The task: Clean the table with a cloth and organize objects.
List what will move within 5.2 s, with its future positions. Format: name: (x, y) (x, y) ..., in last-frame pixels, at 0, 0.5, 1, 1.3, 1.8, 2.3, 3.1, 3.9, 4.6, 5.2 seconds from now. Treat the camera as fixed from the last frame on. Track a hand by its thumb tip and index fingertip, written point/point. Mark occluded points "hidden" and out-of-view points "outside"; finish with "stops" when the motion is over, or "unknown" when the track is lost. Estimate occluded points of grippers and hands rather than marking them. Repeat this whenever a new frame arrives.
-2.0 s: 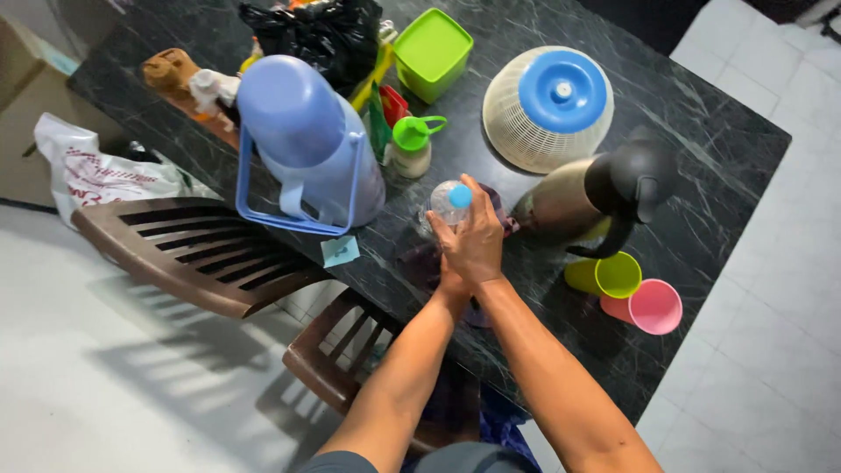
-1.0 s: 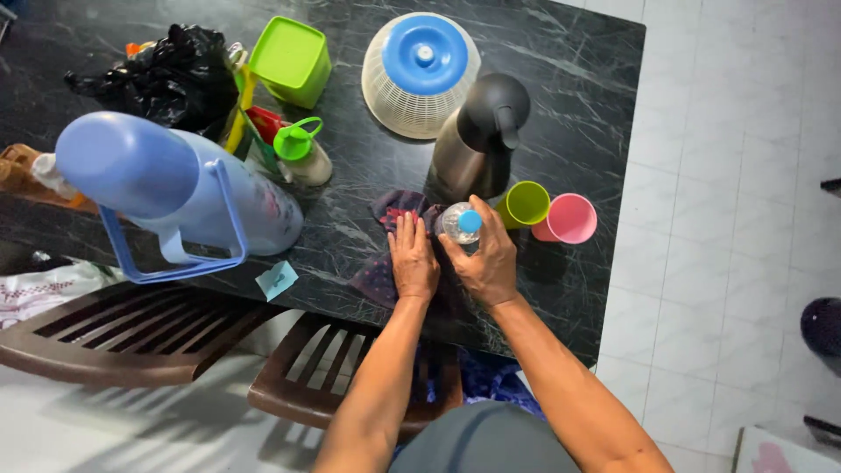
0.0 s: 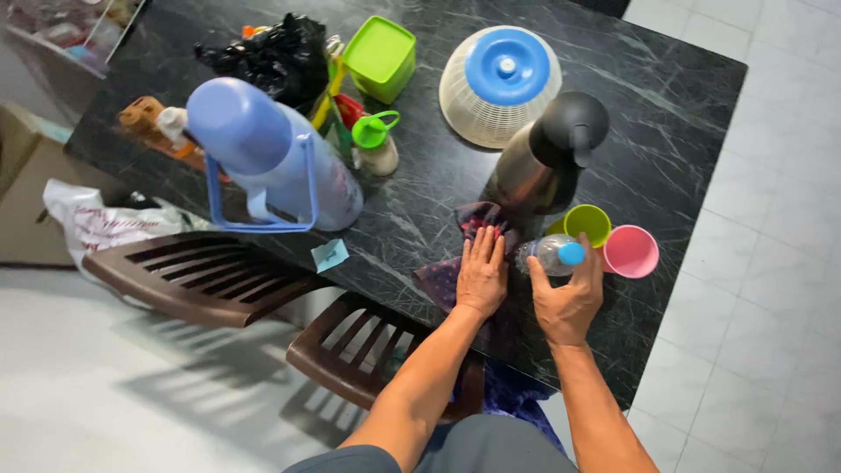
dark purple and red cloth: (467, 259) (462, 258) (468, 263) (465, 258) (445, 205) (409, 182) (406, 217) (415, 193) (405, 185) (398, 158)
squeeze bottle with green cap: (374, 145) (374, 145) (374, 145) (374, 145) (374, 145) (374, 145) (374, 145) (454, 138) (461, 144) (488, 140)
left hand: (504, 263)/(500, 236) (497, 263)/(494, 234) (503, 269)/(497, 236) (501, 266)/(494, 233) (472, 213)/(471, 183) (437, 182)/(419, 156) (444, 205)/(414, 179) (433, 192)/(401, 162) (414, 187)/(393, 160) (421, 164)/(408, 140)
right hand: (529, 260)/(580, 235) (522, 267)/(586, 241) (524, 290)/(579, 265) (492, 298)/(515, 272) (430, 212)/(447, 179) (416, 190)/(409, 169) (340, 133)/(352, 76) (439, 107)/(441, 102) (436, 123)/(439, 96) (392, 176)/(394, 149)

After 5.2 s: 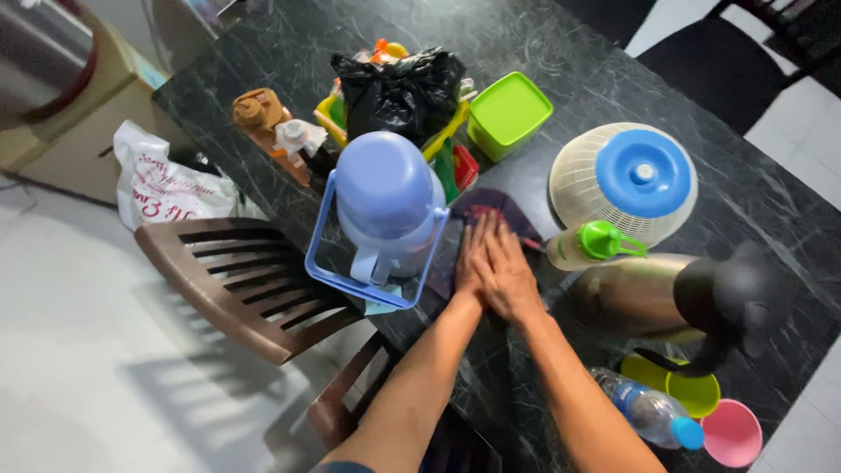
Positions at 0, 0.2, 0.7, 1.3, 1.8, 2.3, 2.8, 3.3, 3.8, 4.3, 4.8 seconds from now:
dark purple and red cloth: (486, 239) (487, 238) (476, 291) (470, 342) (466, 360) (479, 349) (481, 349) (483, 350) (471, 349) (465, 349) (449, 338)
large blue thermos with handle: (388, 210) (388, 210) (388, 210) (388, 210) (388, 210) (393, 209) (420, 209) (475, 203) (503, 191) (502, 182) (502, 182)
left hand: (506, 251)/(501, 221) (502, 247)/(495, 218) (491, 282)/(470, 257) (481, 356)/(457, 314) (428, 345)/(415, 343) (424, 291)/(352, 242) (443, 286)/(378, 234) (480, 284)/(411, 232) (473, 290)/(423, 246) (355, 322)/(349, 317) (349, 315)/(338, 312)
right hand: (476, 262)/(488, 232) (472, 251)/(482, 221) (456, 296)/(452, 259) (450, 344)/(449, 312) (438, 359)/(443, 323) (450, 363)/(453, 327) (454, 362)/(454, 326) (451, 359)/(448, 323) (448, 350)/(440, 325) (441, 349)/(427, 320) (431, 342)/(416, 313)

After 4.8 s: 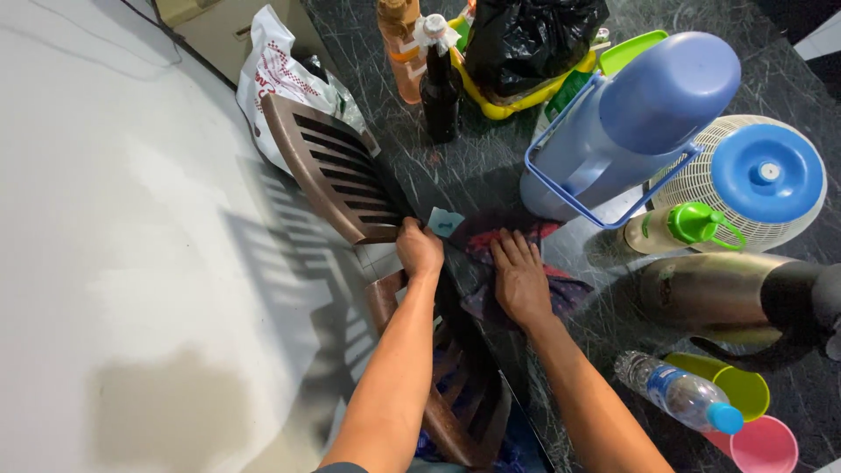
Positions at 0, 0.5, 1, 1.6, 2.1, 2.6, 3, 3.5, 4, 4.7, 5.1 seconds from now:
dark purple and red cloth: (520, 271) (529, 282) (531, 282) (527, 281) (513, 277) (509, 268) (495, 263) (482, 226) (493, 187) (457, 193) (435, 167)
small light blue paper note: (444, 222) (445, 227) (443, 227) (444, 221) (556, 242) (584, 264) (571, 263) stops
left hand: (428, 227)/(418, 222) (422, 225)/(419, 223) (423, 225)/(416, 226) (421, 221)/(421, 220) (531, 229)/(532, 227) (572, 248)/(572, 249) (494, 251)/(492, 231) (487, 253)/(488, 197) (500, 200)/(504, 171) (460, 209)/(455, 177) (440, 181)/(429, 154)
right hand: (502, 269)/(496, 240) (513, 282)/(504, 254) (515, 284)/(502, 255) (512, 282)/(501, 255) (485, 277)/(488, 248) (489, 277)/(479, 250) (475, 263)/(476, 238) (488, 226)/(485, 202) (468, 197)/(480, 167) (431, 213)/(434, 180) (409, 191)/(406, 162)

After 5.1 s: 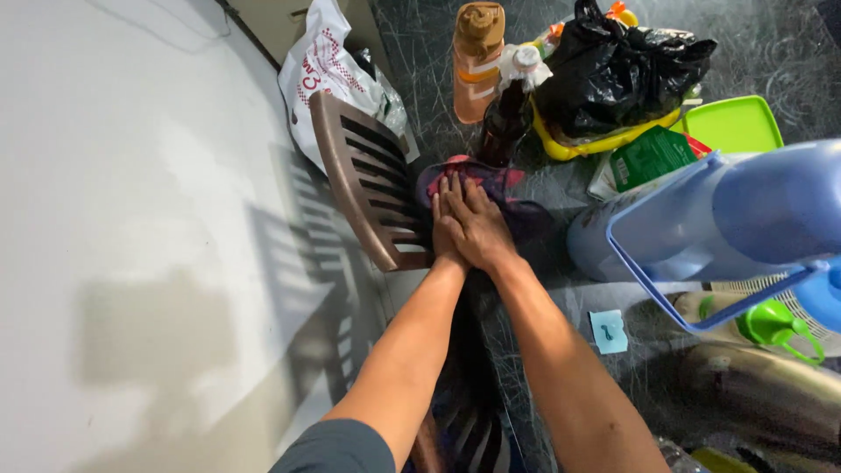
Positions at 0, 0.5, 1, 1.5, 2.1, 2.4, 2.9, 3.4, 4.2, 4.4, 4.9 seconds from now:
dark purple and red cloth: (476, 200) (521, 258) (520, 218) (470, 210) (516, 233) (536, 192) (532, 224) (524, 218) (525, 225) (535, 233) (555, 237)
large blue thermos with handle: (710, 218) (710, 218) (710, 218) (710, 218) (710, 218) (710, 218) (710, 218) (710, 218) (710, 218) (717, 218) (737, 227)
left hand: (476, 214)/(470, 183) (518, 283)/(519, 244) (519, 235)/(526, 203) (469, 204)/(446, 186) (520, 256)/(523, 220) (543, 211)/(555, 180) (529, 252)/(543, 218) (534, 251)/(546, 212) (542, 260)/(546, 221) (554, 267)/(555, 221) (571, 276)/(575, 226)
right hand: (444, 223)/(446, 190) (484, 276)/(507, 241) (483, 232)/(498, 198) (431, 231)/(434, 198) (485, 258)/(502, 225) (504, 222)/(524, 194) (497, 239)/(518, 207) (516, 241)/(551, 210) (570, 260)/(574, 260) (600, 263)/(609, 270) (626, 268)/(632, 275)

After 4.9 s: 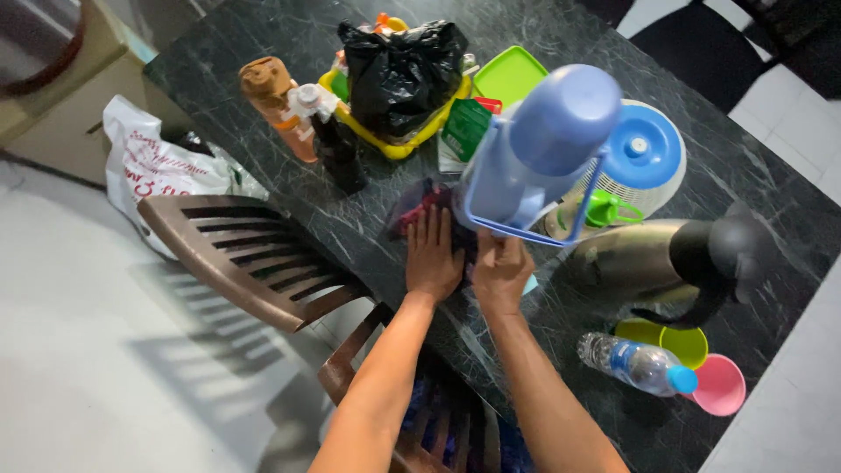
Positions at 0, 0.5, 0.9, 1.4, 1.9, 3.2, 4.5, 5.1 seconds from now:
dark purple and red cloth: (431, 226) (444, 222) (431, 205) (434, 186) (439, 226) (446, 218) (459, 267) (405, 275)
large blue thermos with handle: (536, 155) (559, 160) (561, 159) (564, 158) (561, 159) (575, 165) (559, 173) (559, 173)
left hand: (461, 250)/(440, 209) (458, 242)/(452, 207) (434, 215)/(433, 186) (440, 196)/(440, 168) (443, 242)/(445, 209) (453, 225)/(453, 197) (453, 301)/(466, 269) (417, 288)/(399, 263)
right hand: (483, 226)/(492, 229) (499, 229)/(506, 228) (501, 228)/(508, 230) (498, 225)/(505, 229) (501, 228)/(510, 232) (508, 228)/(515, 232) (448, 296)/(456, 275) (441, 313)/(447, 291)

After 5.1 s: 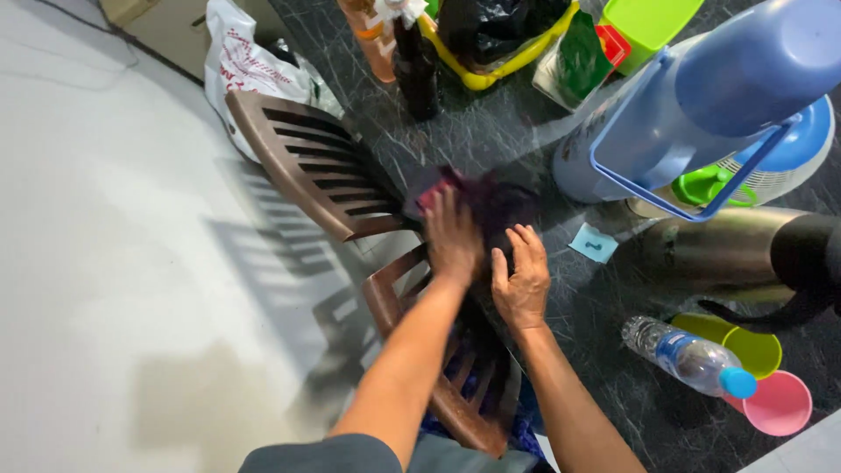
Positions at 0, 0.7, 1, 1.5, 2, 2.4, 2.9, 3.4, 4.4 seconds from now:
dark purple and red cloth: (467, 210) (500, 117) (497, 114) (444, 199) (405, 151) (409, 160) (475, 217) (441, 184) (489, 158)
left hand: (475, 226)/(462, 196) (504, 140)/(508, 102) (498, 135)/(495, 96) (444, 205)/(425, 179) (411, 161)/(392, 137) (417, 173)/(402, 152) (477, 235)/(475, 199) (454, 199)/(432, 167) (491, 176)/(488, 139)
right hand: (497, 252)/(509, 232) (472, 129)/(495, 92) (468, 125)/(481, 92) (415, 228)/(410, 193) (377, 173)/(375, 140) (389, 181)/(387, 154) (442, 233)/(459, 195) (420, 199)/(419, 172) (469, 179)/(470, 157)

